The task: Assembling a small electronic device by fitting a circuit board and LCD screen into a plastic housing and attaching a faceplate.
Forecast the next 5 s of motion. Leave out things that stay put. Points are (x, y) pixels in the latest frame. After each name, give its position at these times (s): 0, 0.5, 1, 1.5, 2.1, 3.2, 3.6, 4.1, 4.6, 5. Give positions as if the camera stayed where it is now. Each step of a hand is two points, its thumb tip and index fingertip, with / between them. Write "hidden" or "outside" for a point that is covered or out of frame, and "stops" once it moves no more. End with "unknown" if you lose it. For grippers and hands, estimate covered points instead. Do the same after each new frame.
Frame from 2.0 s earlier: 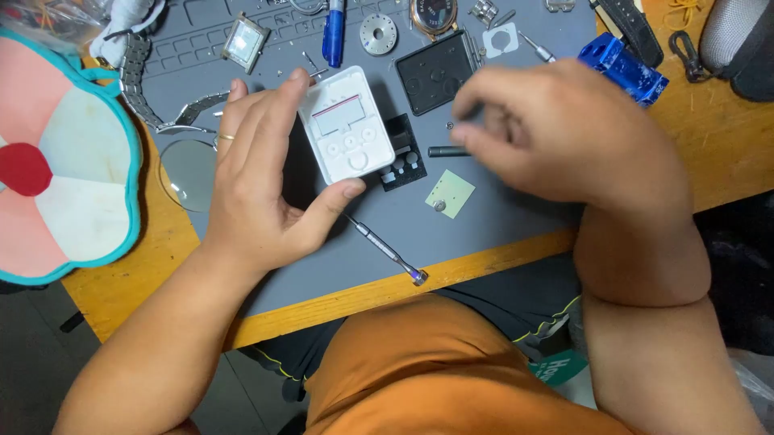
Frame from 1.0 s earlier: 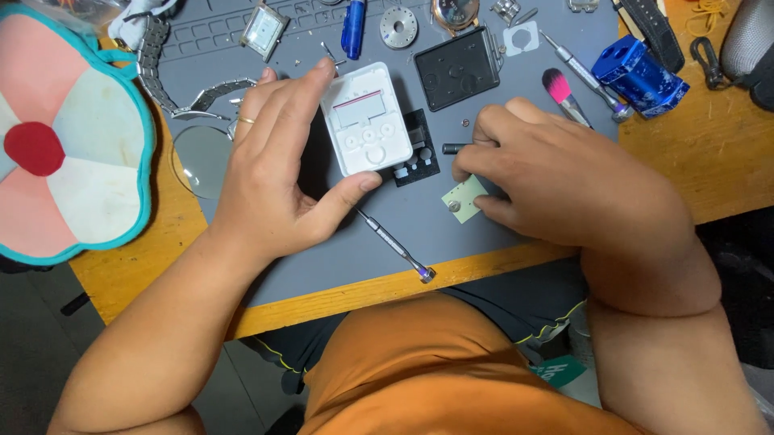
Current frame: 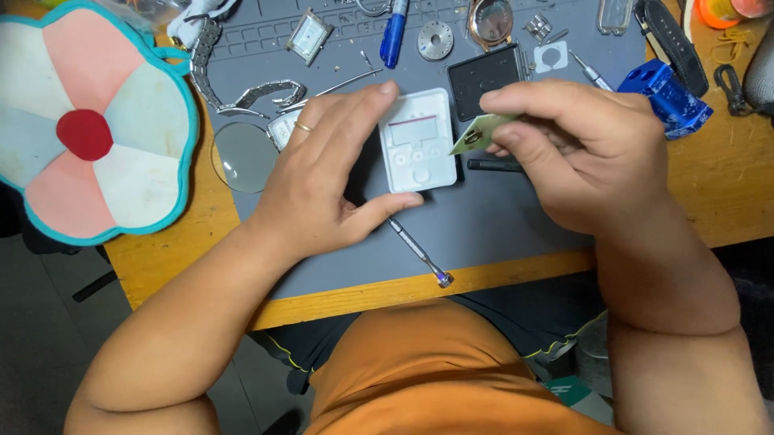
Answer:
white plastic housing: (418, 140) (427, 161) (425, 161) (426, 159) (376, 99) (345, 66) (371, 86) (375, 96) (418, 145) (419, 149)
green circuit board: (480, 132) (449, 147) (431, 153) (426, 146) (520, 66) outside (586, 7) (538, 26) (433, 128) (421, 145)
left hand: (423, 200)/(389, 97) (428, 217)/(404, 110) (428, 217)/(405, 114) (427, 216)/(400, 111) (391, 159)/(321, 49) (355, 124)/(275, 17) (388, 149)/(307, 38) (388, 156)/(305, 40) (420, 207)/(381, 92) (424, 209)/(385, 104)
right hand: (500, 121)/(492, 100) (470, 135)/(466, 132) (441, 160)/(444, 134) (437, 182)/(438, 130) (538, 101)/(547, 60) (671, 15)/outside (611, 32)/outside (562, 62)/outside (447, 164)/(492, 65) (436, 177)/(460, 94)

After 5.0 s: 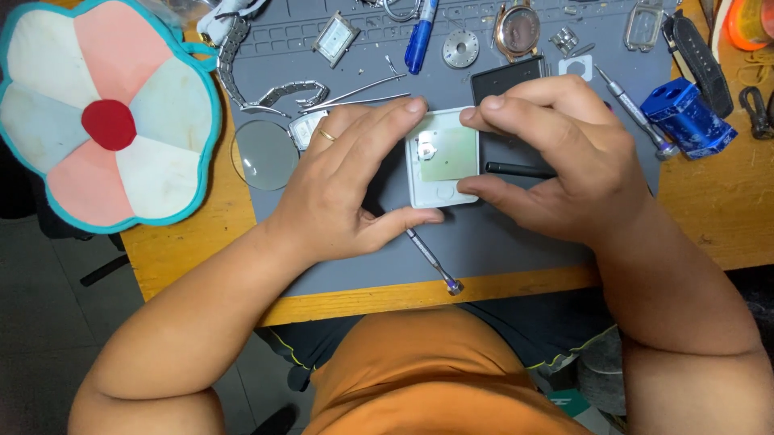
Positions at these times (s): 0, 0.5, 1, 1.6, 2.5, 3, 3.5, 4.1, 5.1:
white plastic housing: (443, 158) (443, 160) (444, 163) (446, 164) (453, 169) (448, 162) (417, 120) (402, 109) (404, 117)
green circuit board: (447, 155) (445, 160) (446, 159) (448, 159) (453, 166) (448, 158) (416, 114) (401, 102) (405, 110)
left hand: (443, 218)/(413, 112) (446, 216)/(420, 114) (443, 219)/(420, 117) (445, 219)/(422, 116) (451, 226)/(428, 123) (446, 223)/(420, 117) (418, 180)/(379, 76) (393, 164)/(404, 111) (400, 170)/(409, 118)
right hand: (458, 186)/(490, 106) (454, 190)/(467, 152) (459, 186)/(467, 147) (460, 186)/(473, 150) (456, 191)/(472, 138) (479, 185)/(490, 129) (438, 309)/(456, 285) (436, 302)/(455, 283) (458, 283)/(450, 279)

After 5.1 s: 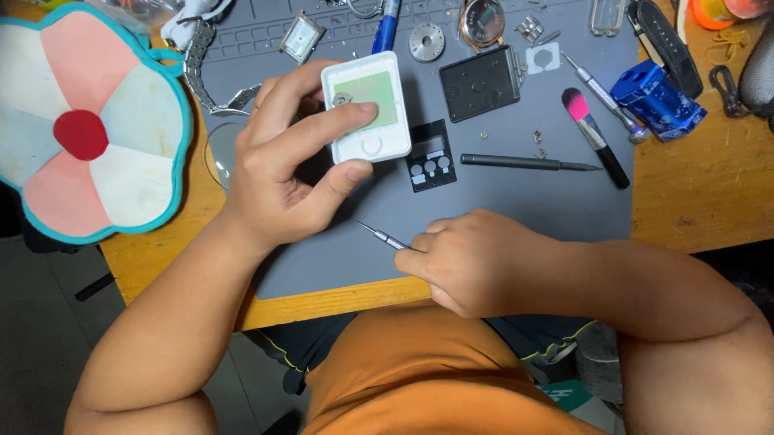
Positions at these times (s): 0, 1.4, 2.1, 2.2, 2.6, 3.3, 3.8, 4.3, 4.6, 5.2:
white plastic housing: (365, 110) (375, 190) stops
green circuit board: (364, 103) (374, 184) stops
silver screwdriver with purple band: (399, 245) (608, 53) (532, 61) (506, 61) (510, 47) (503, 45) (492, 42) (574, 20) (607, 130) (585, 92)
left hand: (362, 162)/(370, 110) (388, 232)/(382, 199) (386, 237)/(379, 197) (391, 247)/(379, 199) (354, 113)/(354, 70) (356, 117)/(363, 82) (355, 118)/(364, 85) (348, 121)/(357, 90) (358, 126)/(366, 95) (361, 136)/(368, 102)
right hand: (440, 276)/(431, 273) (644, 2)/(621, 35) (537, 49)/(536, 48) (518, 57)/(520, 46) (523, 42)/(522, 31) (519, 36)/(519, 29) (504, 29)/(508, 30) outside/(578, 7) (606, 126)/(598, 86) (559, 126)/(554, 103)

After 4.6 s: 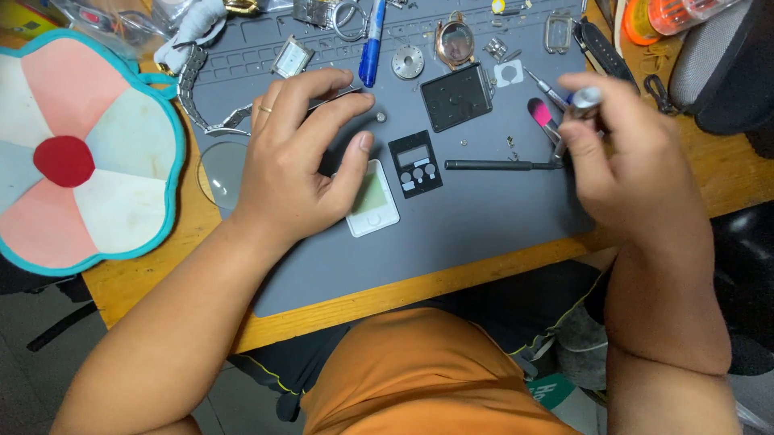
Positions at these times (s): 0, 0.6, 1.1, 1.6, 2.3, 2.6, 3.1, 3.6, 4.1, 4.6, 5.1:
silver screwdriver with purple band: (571, 127) (548, 97) (548, 107) stops
long black screwdriver: (505, 166) (505, 166) (499, 166) (500, 1) (489, 14) (487, 17) (502, 24) (453, 147) (420, 191) (414, 190) (410, 197)
left hand: (361, 133)/(367, 105) (365, 141)/(369, 111) (362, 139)/(370, 106) (363, 137)/(368, 106) (361, 134)/(375, 101) (363, 132)/(375, 104) (348, 120)/(362, 89) (330, 236)/(321, 232) (318, 241)/(327, 218) (335, 232)/(301, 214) (330, 226)/(301, 215)
right hand: (570, 124)/(560, 91) (529, 128)/(523, 108) (505, 173)/(493, 144) (485, 12)/outside (473, 16)/outside (469, 23)/outside (484, 26)/outside (427, 168)/(438, 135) (397, 209)/(397, 182) (391, 209)/(391, 182) (384, 212)/(385, 190)

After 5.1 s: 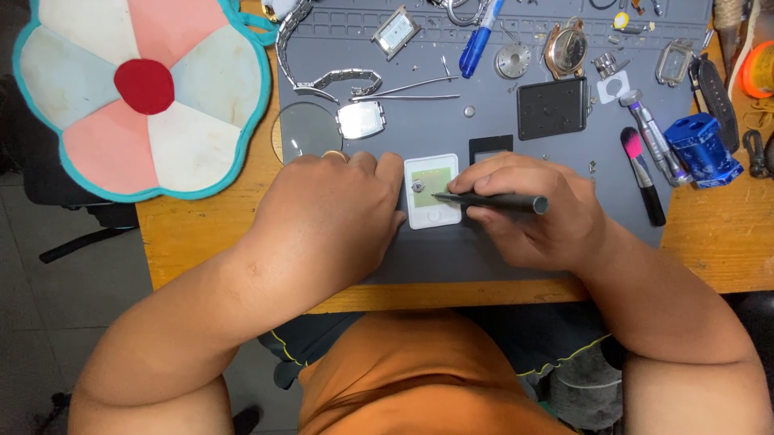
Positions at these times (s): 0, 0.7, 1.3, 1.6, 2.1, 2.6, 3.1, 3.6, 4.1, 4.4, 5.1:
long black screwdriver: (493, 201) (486, 208) (477, 203) (470, 195) (476, 190) (474, 194) (471, 202) (460, 207) (448, 212) (441, 215) hidden
left hand: (396, 211)/(371, 194) (380, 202)/(380, 201) (443, 209)/(448, 197) (440, 202)/(441, 195) (435, 204)/(445, 196) (430, 207)/(446, 190) (413, 239)/(394, 177) stops
right hand: (474, 212)/(485, 190) (464, 220)/(477, 195) (440, 214)/(472, 191) (468, 225)/(477, 158) (453, 202)/(469, 181) (449, 214)/(465, 190) (508, 223)/(533, 220) (492, 226)/(486, 225) (506, 226)/(497, 242) (468, 230)/(502, 233) (501, 217)/(492, 224)

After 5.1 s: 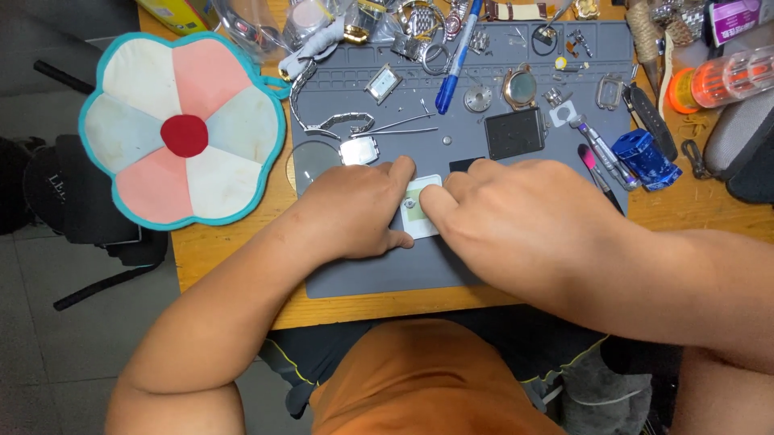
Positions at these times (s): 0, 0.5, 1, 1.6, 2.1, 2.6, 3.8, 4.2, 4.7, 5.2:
right hand: (477, 214)/(470, 220) (476, 214)/(471, 218) (481, 217)/(474, 217) (472, 215)/(468, 214) (483, 219)/(469, 215) (490, 207)/(484, 215) (486, 215)/(482, 226) (484, 214)/(481, 224) (460, 220)/(470, 214) (485, 217)/(479, 221)

